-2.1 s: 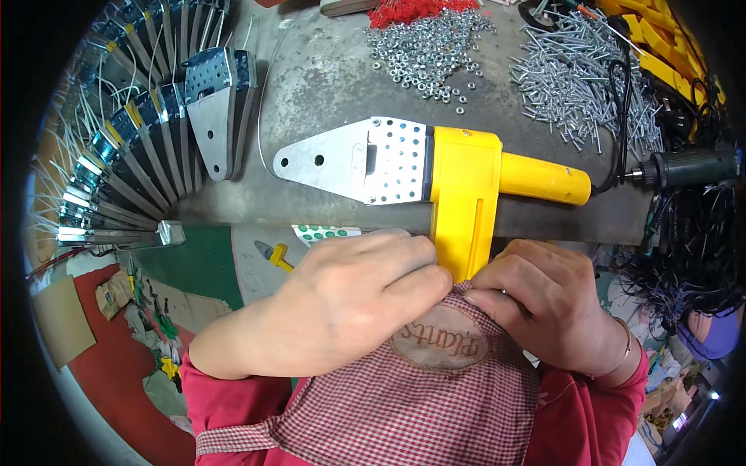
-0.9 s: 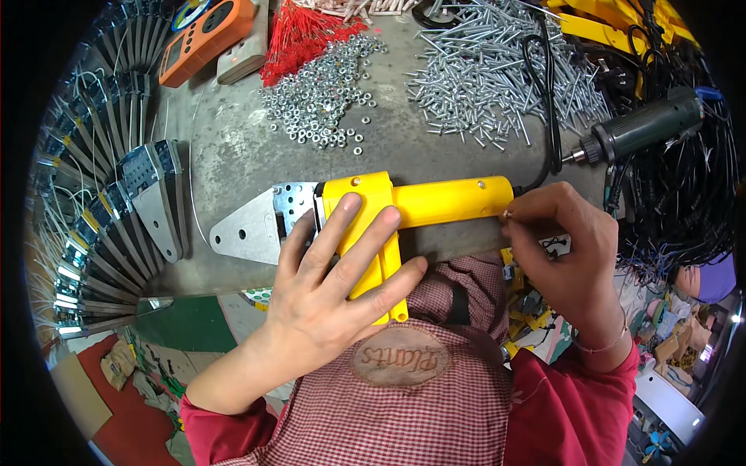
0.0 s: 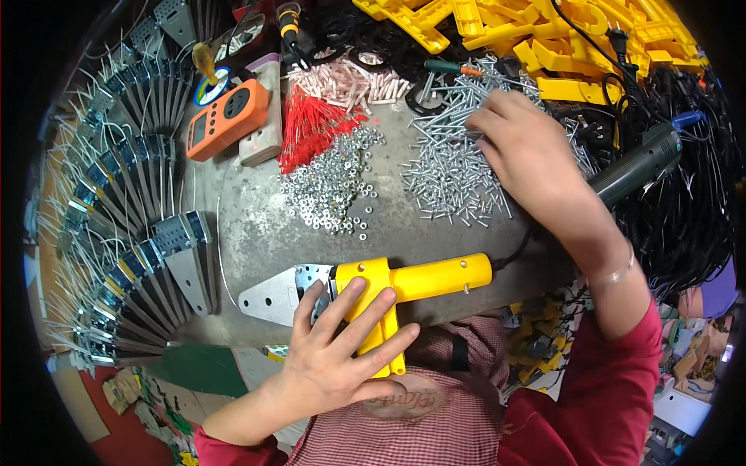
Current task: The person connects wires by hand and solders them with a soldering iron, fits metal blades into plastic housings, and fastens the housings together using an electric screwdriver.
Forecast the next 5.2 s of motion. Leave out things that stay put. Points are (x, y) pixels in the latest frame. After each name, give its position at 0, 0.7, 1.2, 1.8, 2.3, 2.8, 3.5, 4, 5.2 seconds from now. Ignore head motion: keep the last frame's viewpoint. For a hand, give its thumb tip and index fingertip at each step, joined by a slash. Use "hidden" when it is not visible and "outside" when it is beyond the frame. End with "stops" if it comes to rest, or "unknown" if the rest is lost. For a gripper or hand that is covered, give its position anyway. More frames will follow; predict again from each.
yellow welding tool with metal blade and cord: (359, 285) (350, 281) (401, 290) (386, 319) (390, 326) (404, 280) (351, 287) (358, 280) (376, 274)
dark electric screwdriver: (632, 170) (632, 170) (632, 170) (632, 170) (632, 170) (632, 170) (618, 172) (643, 243) (583, 260)
pair of long screws: hidden (514, 90) (497, 272) (434, 299) (430, 293) hidden hidden hidden hidden
left hand: (403, 394)/(407, 334) (456, 291)/(465, 253) (453, 297)/(465, 228) (398, 268)/(440, 250) (410, 280)/(439, 262) (399, 251)/(415, 237) (435, 293)/(438, 271) (448, 291)/(450, 263) (433, 323)/(442, 288)
right hand: (484, 140)/(477, 122) (510, 110)/(506, 101) (512, 270)/(490, 247) (438, 300)/(455, 287) (425, 299)/(432, 286) (456, 302)/(464, 284) (610, 174)/(634, 179) (708, 277)/(666, 117) (621, 394)/(584, 230)

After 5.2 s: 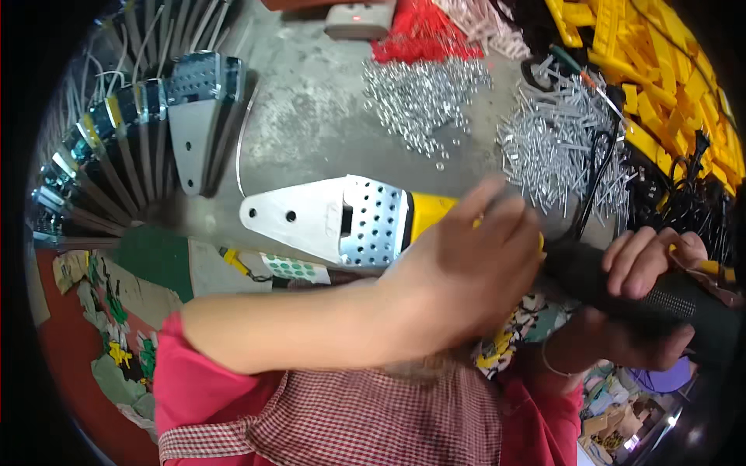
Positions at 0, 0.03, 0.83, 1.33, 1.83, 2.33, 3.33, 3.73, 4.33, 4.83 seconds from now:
yellow welding tool with metal blade and cord: (425, 217) (428, 217) (458, 167) (465, 171) (460, 167) (465, 173) (418, 236) (415, 238) (406, 238) (414, 239)
dark electric screwdriver: (647, 294) (646, 291) (612, 286) (493, 389) (555, 381) (501, 375) (590, 240) (586, 240) (570, 280) (566, 272)
left hand: (467, 292)/(492, 259) (456, 310)/(491, 273) (446, 275)/(473, 237) (453, 261)/(467, 246) (445, 268)/(466, 245) (457, 273)/(473, 250) (377, 283)/(387, 196) (374, 281)/(384, 196) (379, 279)/(379, 197) (378, 274)/(385, 195)
right hand: (655, 405)/(682, 275) (673, 393)/(691, 251) (615, 285)/(706, 184) outside/(573, 444) outside/(636, 451) outside/(550, 430) (650, 245)/(634, 215) (647, 246)/(631, 219) (636, 286)/(623, 252) (636, 285)/(626, 250)

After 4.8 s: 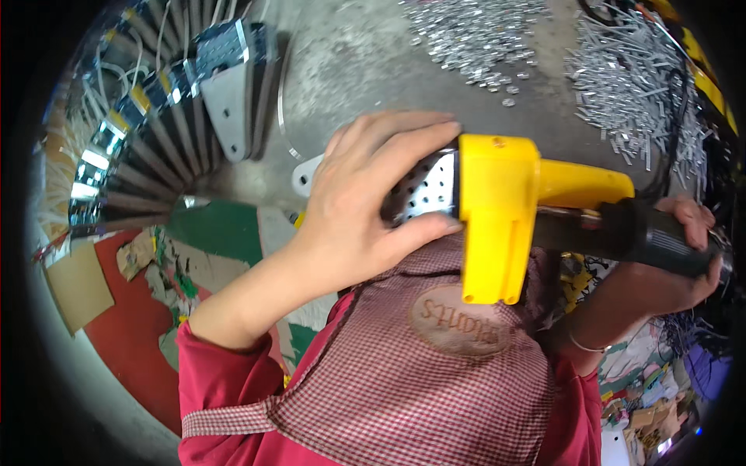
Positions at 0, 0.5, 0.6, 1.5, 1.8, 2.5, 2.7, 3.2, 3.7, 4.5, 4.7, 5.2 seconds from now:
dark electric screwdriver: (653, 238) (650, 248) (649, 247) (651, 232) (653, 239) (651, 245) (649, 244) (645, 252) (670, 230) (663, 207) stops
left hand: (449, 225)/(454, 131) (451, 231)/(450, 133) (449, 231)/(449, 132) (427, 56)/(425, 48) (419, 217)/(406, 214) (421, 218)/(419, 207) (428, 224)/(422, 203) (428, 228)/(426, 210) (413, 57)/(414, 51) (415, 182)/(407, 177) (416, 179)/(413, 170) (402, 140)/(399, 123)
right hand: (716, 265)/(709, 221) (716, 266)/(705, 227) (716, 266)/(705, 227) (710, 257)/(703, 207) (711, 262)/(705, 215) (712, 267)/(706, 225) (713, 266)/(705, 225) (713, 270)/(706, 229) (731, 256)/(727, 206) (725, 215)/(708, 180) (726, 207)/(707, 175) (722, 210)/(708, 169)

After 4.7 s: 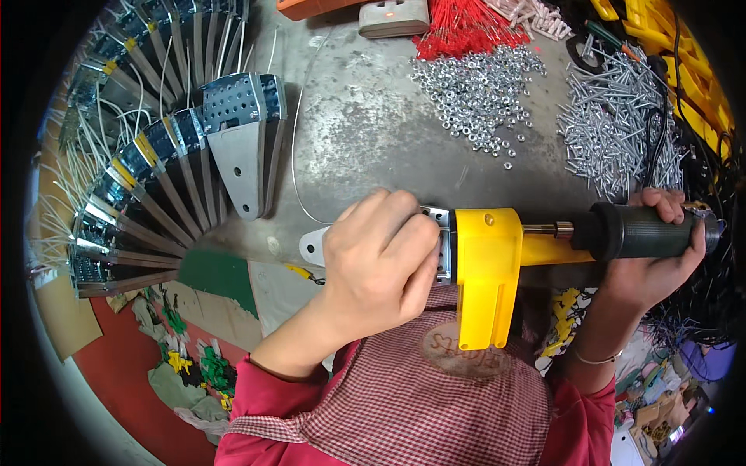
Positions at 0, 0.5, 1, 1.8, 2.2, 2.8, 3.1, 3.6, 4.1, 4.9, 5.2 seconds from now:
yellow welding tool with metal blade and cord: (481, 245) (479, 243) (479, 243) (480, 246) (479, 247) (480, 243) (485, 247) (460, 253) (427, 277) (351, 178) (351, 178)
dark electric screwdriver: (639, 232) (635, 233) (625, 230) (637, 227) (644, 235) (643, 245) (645, 244) (702, 230) (714, 221) stops
small metal nut: hidden hidden hidden (438, 230) (439, 235) (449, 231) (454, 235) hidden hidden hidden hidden
left hand: (421, 241)/(420, 236) (410, 208)/(408, 194) (387, 130)/(419, 104) (420, 239)/(415, 234) (425, 244)/(422, 241) (429, 250)/(436, 231) (434, 249)/(439, 232) (398, 287)/(409, 218) (373, 304)/(373, 258) (281, 186)/(234, 141) (264, 182)/(224, 135)
right hand: (698, 224)/(680, 200) (695, 228)/(680, 195) (687, 227)/(672, 196) (691, 230)/(677, 195) (698, 235)/(682, 204) (698, 236)/(682, 208) (702, 241)/(688, 212) (690, 259)/(714, 250) (712, 135)/(709, 127) outside outside

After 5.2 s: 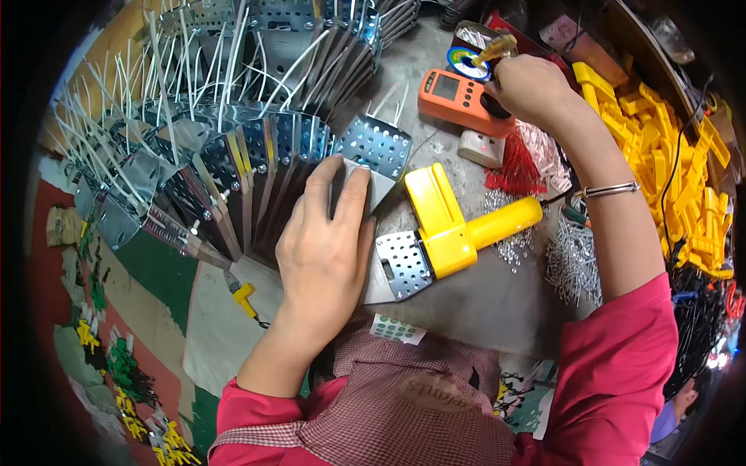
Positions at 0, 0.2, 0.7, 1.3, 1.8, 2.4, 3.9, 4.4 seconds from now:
yellow welding tool with metal blade and cord: (445, 248) (445, 248) (445, 248) (445, 248) (445, 248) (438, 244) (211, 316) (300, 310)
perforated metal blade with wires: (364, 177) (438, 217) (496, 304) (496, 304) (496, 304) (496, 304) (496, 304) (478, 305)
left hand: (360, 222)/(364, 169) (411, 279)/(434, 239) (401, 362)/(402, 351) (393, 356)/(399, 339) (386, 351)/(385, 339) (381, 303)/(379, 277) (233, 349)/(230, 333) (504, 350)/(547, 295)
right hand: (496, 90)/(506, 85) (545, 58)/(549, 46) (539, 349)/(541, 337) (410, 358)/(415, 346) (417, 350)/(424, 344) (464, 197)/(459, 192) (577, 292)/(572, 274) (532, 327)/(536, 315)

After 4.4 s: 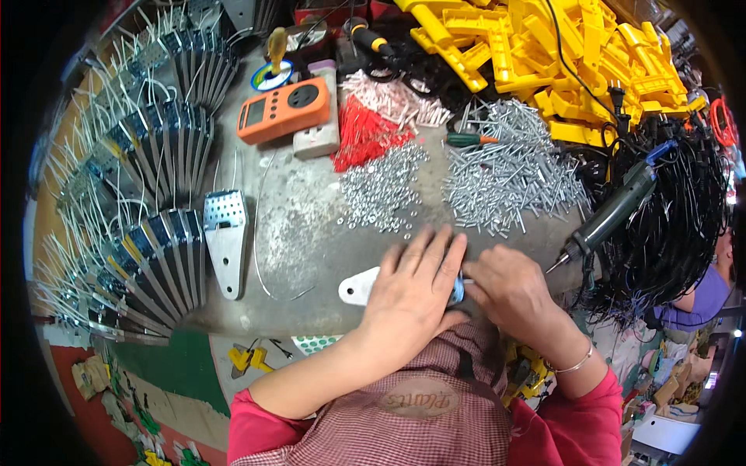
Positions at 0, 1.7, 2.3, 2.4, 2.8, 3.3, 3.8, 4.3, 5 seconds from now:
perforated metal blade with wires: (385, 289) (352, 290) (392, 288) stops
yellow plastic housing: hidden (507, 57) (401, 315) (345, 247) (337, 244) (368, 223) (402, 231) (380, 232) (482, 265)
pair of long screws: hidden hidden hidden hidden hidden (524, 142) (466, 222) (416, 243) (453, 300)
left hand: (452, 319)/(459, 244) (428, 319)/(430, 265) (384, 371)/(390, 281) (333, 305)/(336, 222) (304, 275)/(331, 217) (383, 268)/(373, 224) (409, 273)/(384, 226) (400, 273)/(360, 223) (426, 329)/(413, 241)
right hand: (475, 281)/(472, 267) (497, 72)/(504, 54) (513, 249)/(499, 227) (507, 196)/(504, 183) (494, 166)/(492, 157) (517, 150)/(515, 137) (485, 214)/(476, 196) (445, 235)/(446, 200) (509, 273)/(501, 245)

